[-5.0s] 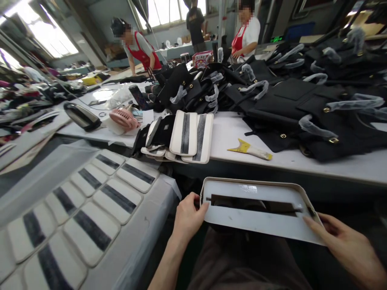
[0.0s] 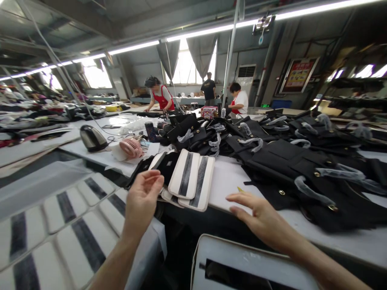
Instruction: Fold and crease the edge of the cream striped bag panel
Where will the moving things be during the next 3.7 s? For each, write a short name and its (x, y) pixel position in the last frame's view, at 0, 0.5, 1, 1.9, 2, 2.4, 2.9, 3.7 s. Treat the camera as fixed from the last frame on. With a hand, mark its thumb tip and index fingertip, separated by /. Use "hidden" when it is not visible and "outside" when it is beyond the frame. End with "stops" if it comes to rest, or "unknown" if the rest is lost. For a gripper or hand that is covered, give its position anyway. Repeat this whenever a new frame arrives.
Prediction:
cream panel with dark stripe: (185, 174) (185, 174) (181, 168) (129, 121) (134, 117) (191, 171) (207, 202) (224, 223)
left hand: (163, 180)/(157, 174) (178, 189)/(174, 193) (174, 177)/(174, 179) (110, 127)/(114, 127) (114, 128)/(116, 127) (172, 205)/(175, 196) (190, 228)/(198, 207) (214, 278)/(219, 238)
right hand: (232, 206)/(226, 201) (201, 193)/(200, 192) (202, 192)/(200, 192) (200, 192)/(195, 188) (195, 187)/(193, 186) (208, 156)/(201, 156) (224, 197)/(216, 181) (238, 218)/(227, 204)

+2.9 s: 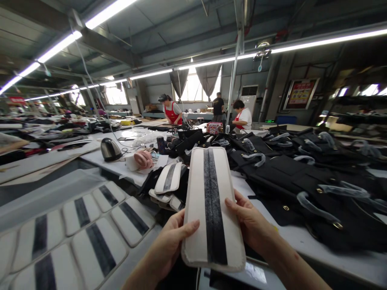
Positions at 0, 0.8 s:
cream panel with dark stripe: (212, 207) (227, 226)
left hand: (199, 221)/(205, 209) (217, 258)/(222, 234)
right hand: (225, 199)/(220, 188) (237, 219)/(229, 209)

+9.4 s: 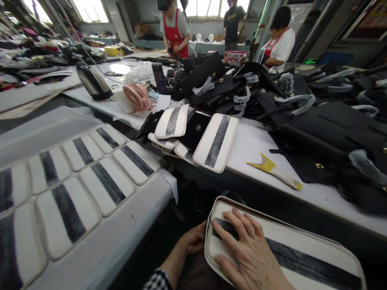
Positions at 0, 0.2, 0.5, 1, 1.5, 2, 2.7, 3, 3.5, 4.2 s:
dark leather bag body with beige lining: hidden hidden hidden (282, 252) (293, 263) (295, 262) (295, 267) (298, 269) (300, 268) (295, 263)
cream panel with dark stripe: (283, 256) (280, 253) (278, 249) (286, 253) (293, 259) (295, 258) (298, 263) (301, 265) (302, 265) (301, 259)
right hand: (220, 257)/(213, 224) (219, 255)/(213, 222) (219, 254)/(214, 221) (220, 250)/(214, 219) (224, 250)/(217, 219) (225, 250)/(219, 219) (225, 253)/(223, 218) (227, 252)/(221, 223) (227, 252)/(221, 223) (243, 234)/(235, 213)

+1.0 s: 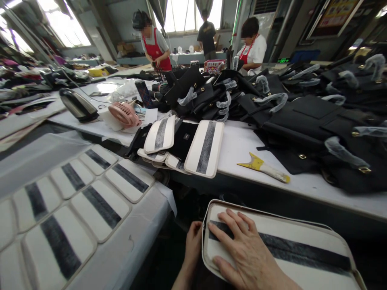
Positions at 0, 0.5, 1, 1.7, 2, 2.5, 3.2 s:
dark leather bag body with beige lining: (278, 248) (288, 258) (289, 257) (291, 261) (293, 263) (295, 262) (291, 257)
cream panel with dark stripe: (278, 249) (287, 254) (288, 252) (293, 257) (295, 259) (296, 258) (294, 253)
left hand: (201, 220)/(204, 228) (210, 238)/(206, 234) (211, 238)/(211, 239) (205, 252)/(213, 235) (212, 250)/(215, 235) (212, 229)/(205, 234) (214, 224)/(205, 229)
right hand: (218, 258)/(209, 227) (222, 258)/(211, 227) (222, 258)/(213, 226) (222, 260)/(217, 224) (224, 259)/(215, 230) (224, 259)/(216, 230) (236, 238)/(227, 217)

